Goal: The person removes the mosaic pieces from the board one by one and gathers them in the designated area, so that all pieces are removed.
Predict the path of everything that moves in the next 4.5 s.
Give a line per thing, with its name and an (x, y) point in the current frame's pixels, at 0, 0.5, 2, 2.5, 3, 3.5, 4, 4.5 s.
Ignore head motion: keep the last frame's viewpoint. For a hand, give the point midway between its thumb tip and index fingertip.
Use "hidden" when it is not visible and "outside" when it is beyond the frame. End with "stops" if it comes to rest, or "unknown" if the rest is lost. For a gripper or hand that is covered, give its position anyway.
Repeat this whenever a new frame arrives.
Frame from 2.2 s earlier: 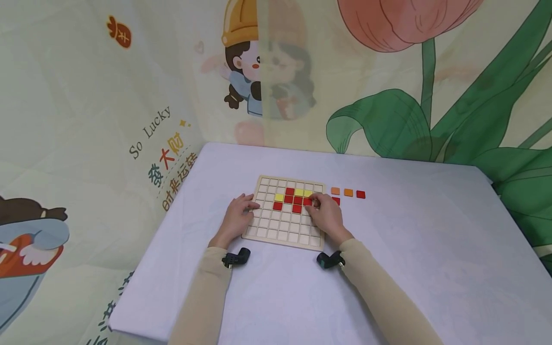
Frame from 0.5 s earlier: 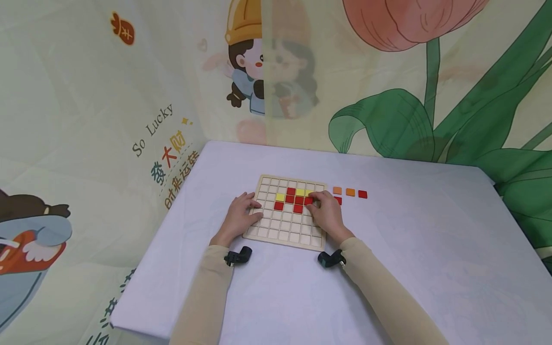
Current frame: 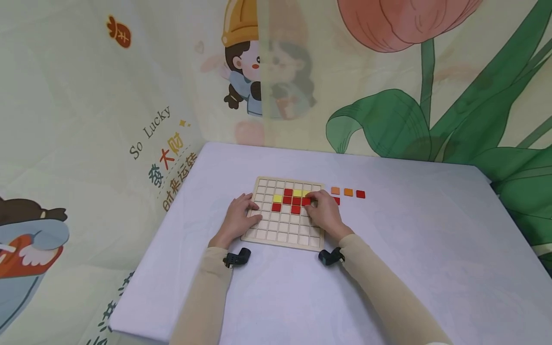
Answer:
red square mosaic tile: (306, 201) (313, 202) (348, 202) stops
right hand: (305, 202) (311, 202) (347, 202) (349, 203) (349, 204) (349, 204) (351, 202) (332, 202)

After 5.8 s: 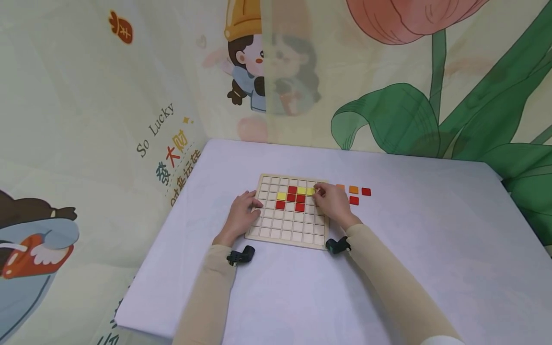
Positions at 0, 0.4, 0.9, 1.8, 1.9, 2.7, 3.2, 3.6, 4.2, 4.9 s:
yellow square mosaic tile: (310, 191) (310, 191) (310, 192) (310, 192) (310, 192) (313, 192) (324, 194) (336, 199) (349, 200) (367, 197)
right hand: (312, 191) (311, 192) (310, 193) (310, 193) (310, 193) (313, 191) (325, 193) (338, 199) (351, 201) (369, 198)

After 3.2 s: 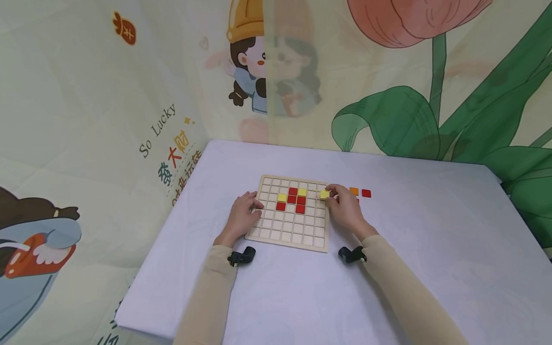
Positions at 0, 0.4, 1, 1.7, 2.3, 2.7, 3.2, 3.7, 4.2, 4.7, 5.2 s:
yellow square mosaic tile: (324, 195) (336, 200) (349, 201) (368, 198) (370, 204) stops
right hand: (326, 194) (338, 200) (351, 202) (369, 199) (373, 204) (372, 204) (371, 204) (375, 203) (366, 199) (318, 206) (300, 207)

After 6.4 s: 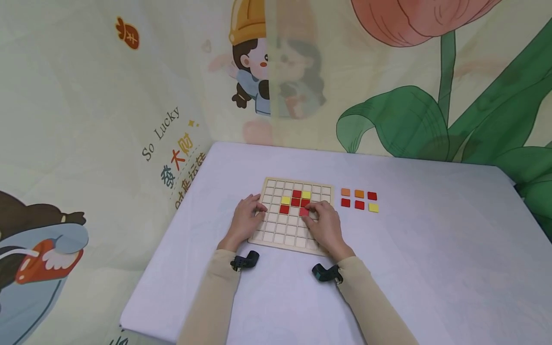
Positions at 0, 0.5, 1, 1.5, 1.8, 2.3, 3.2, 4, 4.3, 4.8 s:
red square mosaic tile: (304, 213) (304, 212) (308, 208) (325, 207) (336, 210) (346, 211) stops
right hand: (303, 212) (302, 213) (306, 209) (324, 206) (335, 210) (346, 210) stops

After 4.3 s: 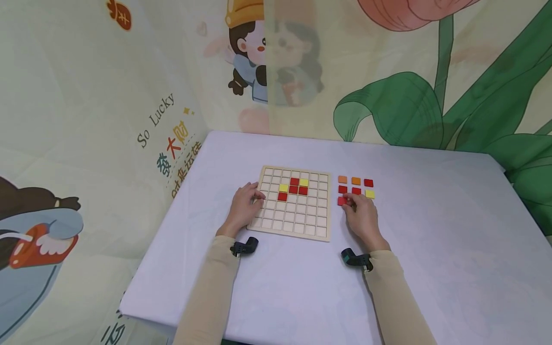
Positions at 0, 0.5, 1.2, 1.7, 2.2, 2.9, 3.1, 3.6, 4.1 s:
right hand: (343, 201) (344, 200) (331, 196) (308, 197) (302, 194) stops

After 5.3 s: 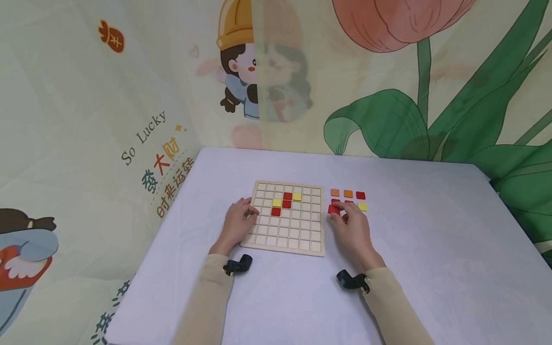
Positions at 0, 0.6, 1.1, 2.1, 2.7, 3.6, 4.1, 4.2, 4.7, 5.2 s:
red square mosaic tile: (334, 210) (351, 210) (354, 214) (349, 216) stops
right hand: (331, 210) (349, 210) (352, 213) (349, 215) (351, 214) (313, 206) (288, 212) (285, 212) (277, 211) (274, 212)

